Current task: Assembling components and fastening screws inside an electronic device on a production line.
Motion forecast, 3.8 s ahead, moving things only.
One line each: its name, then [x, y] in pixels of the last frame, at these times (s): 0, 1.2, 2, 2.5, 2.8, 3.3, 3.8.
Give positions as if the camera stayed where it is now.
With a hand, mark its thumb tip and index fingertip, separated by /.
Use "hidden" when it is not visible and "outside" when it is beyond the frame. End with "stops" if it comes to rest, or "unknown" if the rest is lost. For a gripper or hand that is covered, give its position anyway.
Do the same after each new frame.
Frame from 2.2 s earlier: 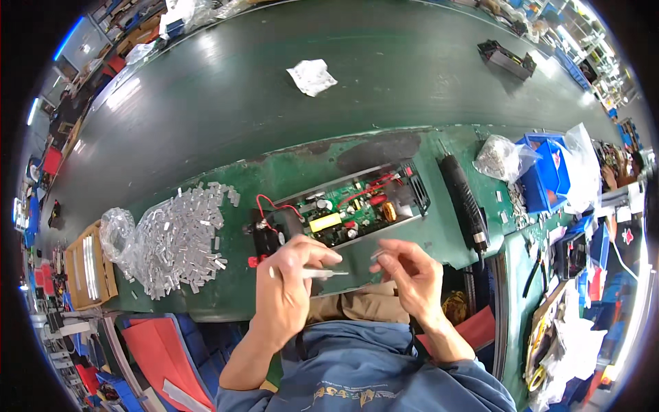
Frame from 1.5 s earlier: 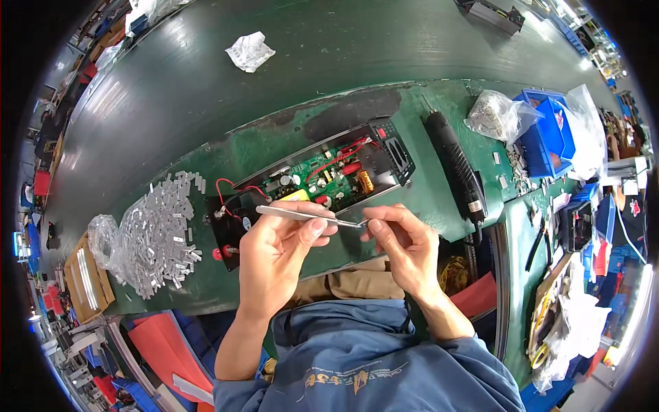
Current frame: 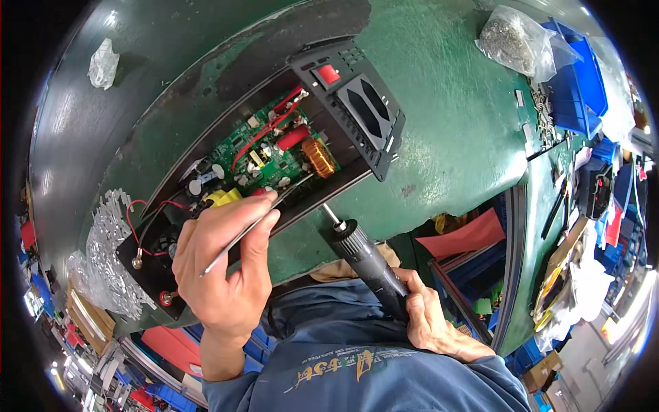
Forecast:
open black power inverter: [263, 165] [263, 165] [261, 175] [241, 179] stops
black electric screwdriver: [369, 264] [374, 275] [376, 277] [452, 237] [443, 140] stops
metal tweezers: [255, 225] [277, 319] [314, 262] [167, 287] [129, 291] [146, 273] [148, 284]
left hand: [270, 214]/[257, 203] [267, 261]/[251, 229] [283, 234]/[283, 208] [221, 264]/[199, 246] [123, 273]/[117, 266] [142, 261]/[135, 257] [140, 270]/[134, 265]
right hand: [402, 295]/[385, 273] [392, 312]/[365, 297] [407, 280]/[360, 288] [460, 269]/[436, 235] [478, 168]/[487, 135] outside unknown

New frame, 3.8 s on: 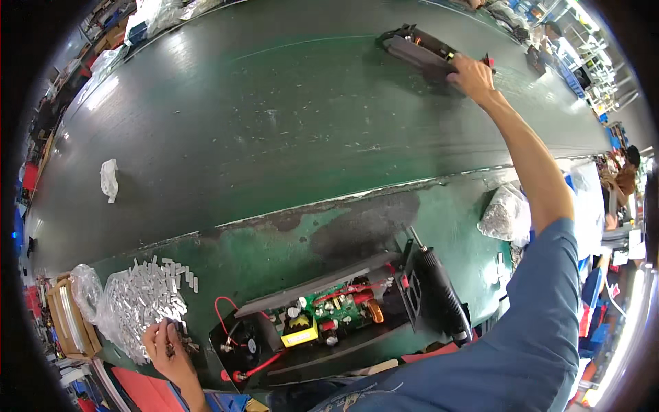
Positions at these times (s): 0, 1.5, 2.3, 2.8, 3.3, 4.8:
open black power inverter: [432, 55] [441, 205] stops
black electric screwdriver: [441, 291] [441, 291] [441, 291] [441, 291] [438, 316] [366, 383]
metal tweezers: [169, 345] outside [297, 356] [310, 352] [325, 346] [317, 359]
small metal clip: hidden [342, 368] [354, 351] [364, 354] [352, 332] [340, 333]
left hand: [164, 330]/[159, 324] outside/[293, 380] [309, 363]/[300, 342] [322, 359]/[312, 340] [325, 349]/[320, 346] [326, 349]/[325, 347]
right hand: [449, 74]/[456, 63] [346, 371]/[342, 362] [366, 352]/[359, 343] [371, 353]/[371, 343] [431, 349]/[450, 330] [392, 399]/[357, 395]

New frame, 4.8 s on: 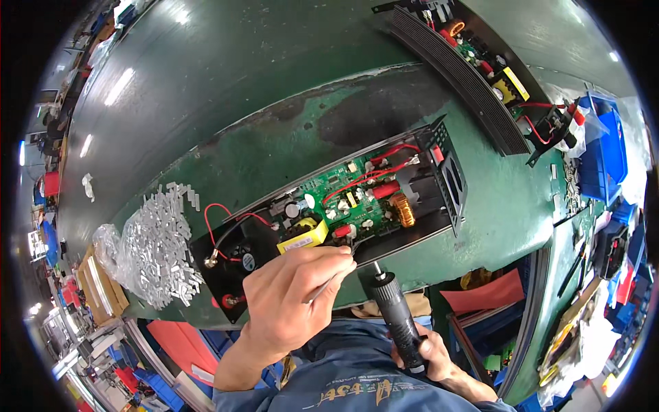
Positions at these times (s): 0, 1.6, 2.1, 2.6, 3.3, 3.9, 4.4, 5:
open black power inverter: [335, 211] [335, 204] [335, 218] [348, 229] [313, 218] [325, 208] stops
black electric screwdriver: [397, 317] [404, 318] [478, 269] [502, 227] stops
metal tweezers: [329, 278] [373, 292] [319, 180] [291, 258] [185, 261] [207, 297] [243, 341] [292, 290]
small metal clip: hidden hidden hidden hidden hidden hidden [280, 317] [391, 270]
left hand: [343, 266]/[338, 259] [353, 274]/[358, 253] [319, 184]/[270, 194] [307, 257]/[332, 268] [185, 256]/[183, 253] [184, 255]/[178, 244] [242, 321]/[241, 322] [312, 293]/[306, 268]
right hand: [426, 342]/[387, 333] [432, 321]/[381, 332] [462, 317]/[475, 282] [405, 327]/[391, 328] [422, 244]/[389, 236] [422, 272]/[417, 268] [320, 336]/[310, 319] [405, 278]/[392, 264]

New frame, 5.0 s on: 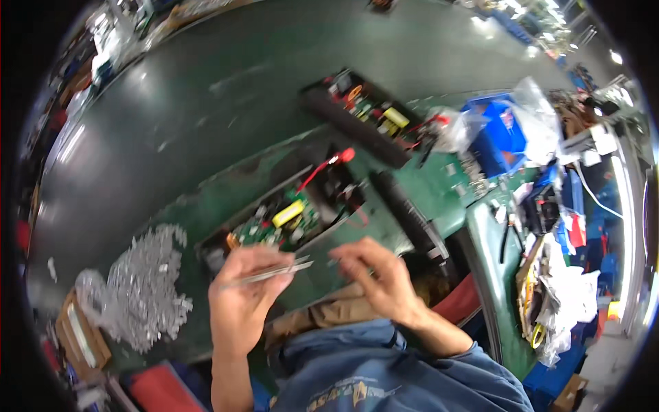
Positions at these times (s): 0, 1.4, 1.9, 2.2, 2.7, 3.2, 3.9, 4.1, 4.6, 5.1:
open black power inverter: [278, 219] [278, 219] [278, 219] [278, 219] [278, 219] [278, 219] [281, 220] [282, 217] [196, 115] [146, 106]
black electric screwdriver: [408, 216] [386, 309] [357, 312] [355, 309] [357, 308] [357, 310] [357, 312] [358, 316] [364, 315] [382, 300]
metal tweezers: [266, 274] [283, 269] [280, 270] [281, 271] [280, 270] [266, 308] [310, 281] [309, 287] [338, 200] [360, 132]
small metal clip: [333, 263] [308, 248] [308, 247] [309, 248] [309, 248] [310, 248] [310, 248] [310, 248] hidden hidden
left hand: [279, 273]/[273, 257] [290, 263]/[284, 254] [287, 262]/[284, 247] [288, 262]/[284, 250] [291, 265]/[286, 247] [281, 265]/[279, 254] [289, 278]/[293, 255] [291, 276]/[296, 255] [192, 142]/[185, 134] [350, 129]/[355, 112]
right hand: [343, 262]/[331, 255] [375, 349]/[384, 328] [383, 323]/[367, 321] [381, 322]/[364, 321] [386, 320]/[362, 325] [370, 337]/[366, 329] [385, 313]/[359, 330] [382, 309]/[346, 339] [389, 325]/[369, 323] [406, 307]/[379, 308]

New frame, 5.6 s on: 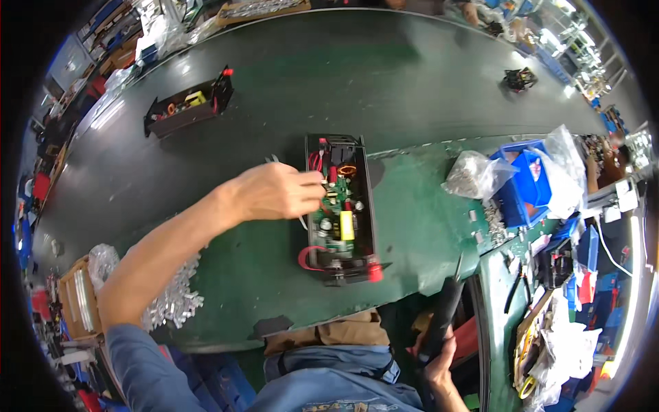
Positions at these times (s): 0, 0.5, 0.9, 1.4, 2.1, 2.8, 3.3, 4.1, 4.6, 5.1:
open black power inverter: [340, 209] [307, 229] [296, 245] [301, 246] [304, 251] [309, 244] stops
black electric screwdriver: [441, 317] [424, 216] stops
metal tweezers: [300, 214] [277, 218] [235, 227] [236, 292] [241, 300] [231, 317] [222, 332] [257, 287] [266, 287] [264, 287]
left hand: [303, 199]/[300, 198] [266, 231]/[258, 226] [253, 236]/[254, 219] [273, 307]/[233, 249] [262, 311]/[259, 278] [188, 300]/[195, 288] [192, 316]/[235, 317] [274, 292]/[267, 279] [283, 293]/[271, 275] [280, 292]/[269, 276]
right hand: [449, 336]/[426, 321] [403, 251]/[412, 225] [381, 266]/[388, 245] [360, 272]/[345, 259] [366, 273]/[346, 260] [496, 187]/[497, 181] [496, 177]/[495, 172] [326, 294]/[330, 282] [324, 297]/[329, 283] [322, 300]/[325, 285]

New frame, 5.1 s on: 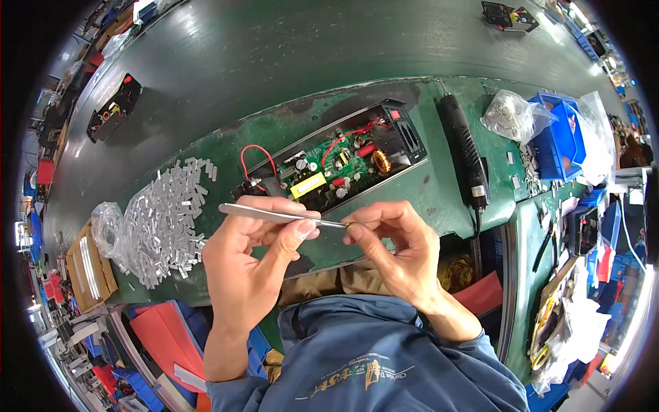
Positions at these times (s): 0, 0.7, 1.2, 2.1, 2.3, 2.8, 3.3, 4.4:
black electric screwdriver: [463, 151] [459, 178] [371, 293] [361, 289] stops
metal tweezers: [281, 216] [292, 223] [301, 221] [297, 225] [297, 226] [298, 226] [302, 228] [305, 232]
small metal clip: [347, 226] [334, 210] [326, 201] [320, 201] stops
left hand: [302, 223]/[287, 202] [306, 214]/[303, 210] [308, 214]/[310, 207] [308, 221]/[306, 205] [309, 220]/[306, 205] [309, 220]/[306, 205] [309, 224]/[309, 207] [307, 228]/[311, 211]
right hand: [351, 235]/[356, 216] [460, 230]/[484, 199] [370, 334]/[378, 306] [382, 315]/[370, 299] [383, 313]/[370, 298] [392, 305]/[368, 306] [392, 303]/[366, 305] [394, 302]/[362, 311]

